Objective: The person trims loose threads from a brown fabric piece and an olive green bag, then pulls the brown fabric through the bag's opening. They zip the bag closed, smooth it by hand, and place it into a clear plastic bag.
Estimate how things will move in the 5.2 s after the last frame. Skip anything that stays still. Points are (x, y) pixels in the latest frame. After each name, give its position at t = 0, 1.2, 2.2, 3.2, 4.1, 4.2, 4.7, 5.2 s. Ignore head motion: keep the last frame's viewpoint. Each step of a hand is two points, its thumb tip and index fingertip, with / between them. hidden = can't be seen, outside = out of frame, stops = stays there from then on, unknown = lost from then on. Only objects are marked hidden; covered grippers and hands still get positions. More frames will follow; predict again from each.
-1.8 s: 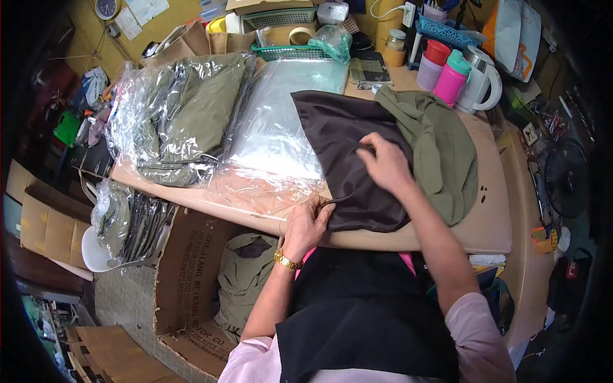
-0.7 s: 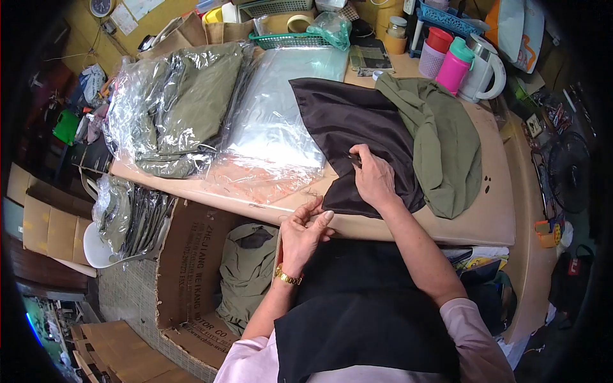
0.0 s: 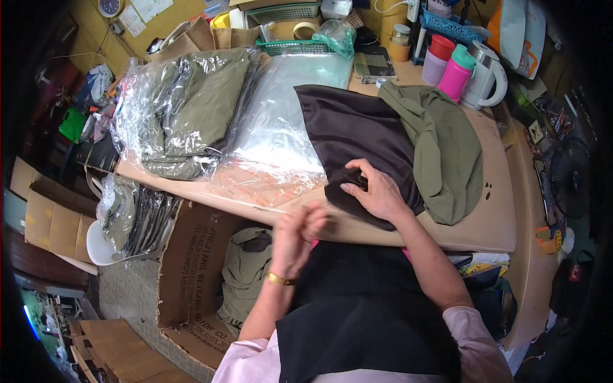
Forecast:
dark brown fabric piece: (356, 148) (361, 142) (362, 140) (349, 168) stops
black thread snips: (358, 177) (367, 185) (360, 189) (355, 168) (355, 174) (352, 177) (352, 175) (353, 169)
left hand: (294, 204)/(309, 207) (330, 186)/(335, 187) (325, 187)/(333, 191) (233, 186)/(241, 212) (312, 185)/(308, 207) (313, 186)/(307, 207) (284, 218)/(280, 232) (312, 190)/(299, 190)
right hand: (346, 184)/(354, 164) (353, 176)/(360, 180) (355, 190)/(359, 180) (353, 167)/(357, 157) (349, 174)/(357, 165) (347, 179)/(355, 170) (350, 177)/(357, 170) (353, 168)/(358, 163)

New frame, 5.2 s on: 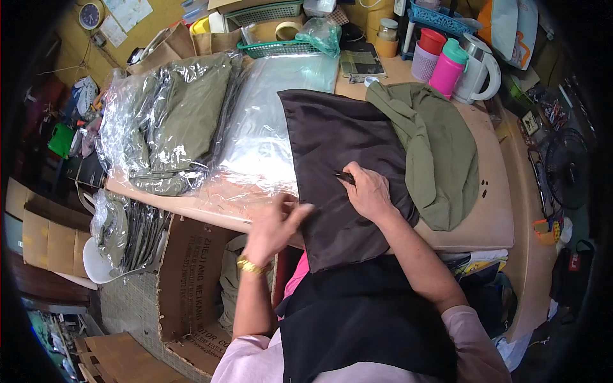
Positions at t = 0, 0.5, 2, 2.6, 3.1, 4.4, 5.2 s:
dark brown fabric piece: (343, 172) (343, 172) (345, 172) (346, 171) (350, 171) (334, 176) (321, 188)
black thread snips: (345, 177) (342, 185) (344, 183) (345, 180) (363, 162) (359, 168) (344, 198)
left hand: (303, 203)/(290, 203) (304, 199)/(299, 209) (281, 224)/(288, 221) (270, 231)/(276, 246) (309, 232)/(304, 240) (299, 222)/(298, 229) (279, 227)/(272, 242)
right hand: (344, 176)/(349, 171) (338, 185)/(347, 177) (348, 183)/(351, 176) (344, 179)/(350, 173) (356, 159)/(364, 157) (349, 166)/(357, 171) (332, 195)/(342, 197)

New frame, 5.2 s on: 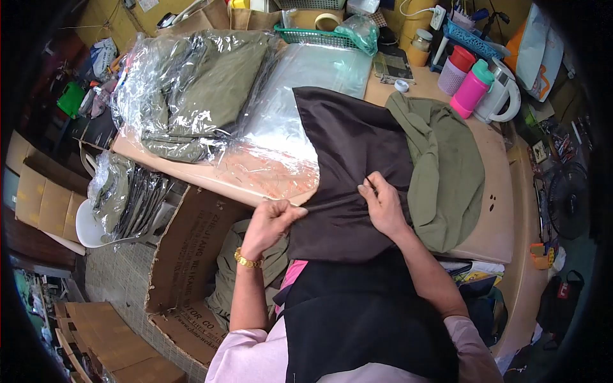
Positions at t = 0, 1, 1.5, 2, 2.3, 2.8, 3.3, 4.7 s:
dark brown fabric piece: (351, 172) (354, 184) (386, 171) (397, 171) (395, 176) (401, 213) (400, 202) (402, 212)
black thread snips: (371, 186) (406, 133) (419, 112) (432, 117) (437, 127) (417, 134) (451, 142) (419, 158)
left hand: (303, 206)/(293, 220) (276, 159)/(270, 148) (255, 146)/(257, 164) (354, 104)/(354, 114) (256, 104)/(269, 112) (393, 161)/(388, 162) (341, 149)/(335, 156) (357, 153)/(369, 162)
right hand: (360, 181)/(368, 185) (357, 171)/(364, 166) (405, 104)/(408, 103) (419, 112)/(417, 112) (424, 121)/(420, 123) (398, 137)/(400, 137) (436, 132)/(436, 142) (415, 166)/(425, 148)

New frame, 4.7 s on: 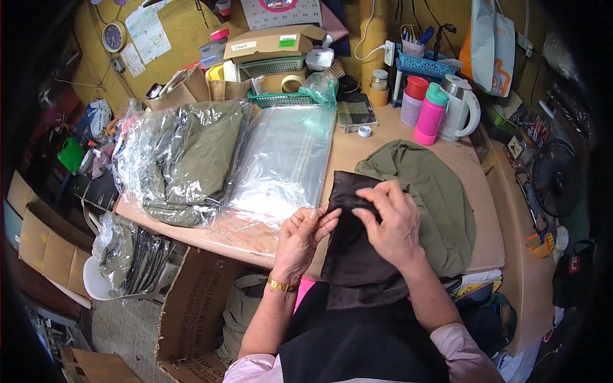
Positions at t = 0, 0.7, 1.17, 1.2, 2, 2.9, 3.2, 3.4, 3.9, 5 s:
dark brown fabric piece: (356, 249) (355, 255) (354, 254) (354, 254) (353, 252) (358, 251) (357, 249) (356, 253) (371, 243) (357, 248)
black thread snips: (362, 202) (351, 211) (342, 217) (342, 217) (342, 214) (353, 209) (355, 213) (348, 213) (390, 176) (349, 209)
left hand: (313, 208)/(324, 213) (322, 209)/(326, 210) (320, 207)/(324, 212) (320, 207)/(324, 212) (320, 207)/(324, 213) (334, 215)/(332, 220) (330, 213)/(330, 216) (333, 213)/(332, 218) (309, 207)/(312, 214) (321, 208)/(323, 212)
right hand: (361, 209)/(364, 192) (351, 215)/(354, 202) (348, 220)/(356, 215) (347, 220)/(355, 215) (350, 221)/(351, 204) (355, 210)/(357, 199) (361, 217)/(364, 204) (357, 219)/(357, 209) (371, 169)/(376, 177) (350, 216)/(353, 198)

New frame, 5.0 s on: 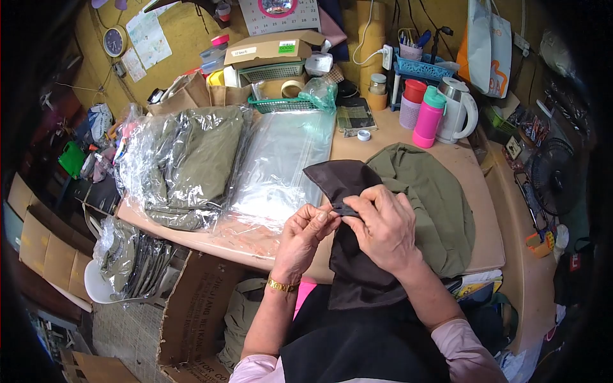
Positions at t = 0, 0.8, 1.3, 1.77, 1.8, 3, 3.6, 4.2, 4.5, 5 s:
dark brown fabric piece: (356, 249) (367, 244) (367, 232) (365, 234) (365, 234) (357, 257) (368, 254) (366, 238) (364, 237) (363, 242)
black thread snips: (349, 211) (365, 178) (382, 162) (385, 173) (385, 174) (341, 212) (356, 193) (378, 177) (376, 181) (368, 177)
left hand: (321, 211)/(323, 215) (321, 213)/(326, 217) (274, 199)/(284, 210) (325, 211)/(323, 214) (322, 213)/(320, 216) (318, 208)/(322, 217) (325, 213)/(330, 221) (344, 207)/(338, 196) (327, 206)/(326, 212) (308, 205)/(313, 214)
right hand: (349, 218)/(352, 200) (344, 181)/(342, 181) (362, 159)/(364, 164) (367, 165)/(372, 175) (368, 165)/(373, 175) (346, 216)/(349, 205) (339, 199)/(338, 202) (361, 164)/(369, 180) (360, 170)/(368, 182) (353, 177)/(363, 173)

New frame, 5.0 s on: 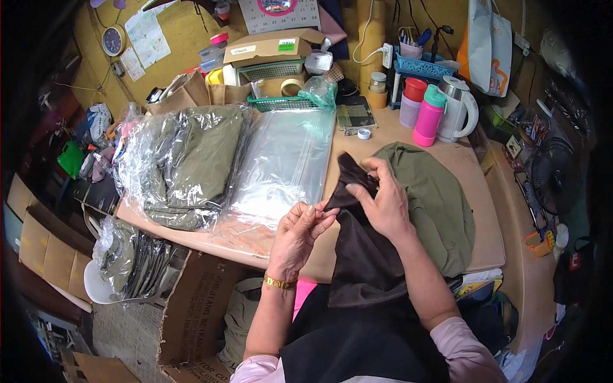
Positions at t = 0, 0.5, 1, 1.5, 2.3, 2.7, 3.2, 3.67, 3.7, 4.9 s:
dark brown fabric piece: (364, 241) (356, 255) (365, 238) (363, 229) (365, 230) (366, 232) (367, 237) (359, 249) (359, 249) (364, 241)
black thread snips: (370, 176) (336, 210) (363, 172) (376, 166) (383, 172) (381, 175) (376, 181) (339, 212) (338, 212) (366, 185)
left hand: (308, 205)/(314, 214) (315, 206)/(320, 215) (307, 208)/(316, 219) (337, 200)/(335, 197) (326, 202)/(328, 204) (312, 202)/(317, 198) (318, 207)/(324, 210) (319, 205)/(326, 210) (319, 205)/(326, 210) (335, 209)/(330, 204)
right hand: (355, 176)/(364, 173) (345, 215)/(343, 203) (344, 171)/(348, 176) (361, 158)/(366, 171) (369, 161)/(373, 173) (367, 166)/(371, 176) (362, 175)/(367, 178) (347, 216)/(347, 204) (346, 215)/(347, 204) (348, 179)/(355, 189)

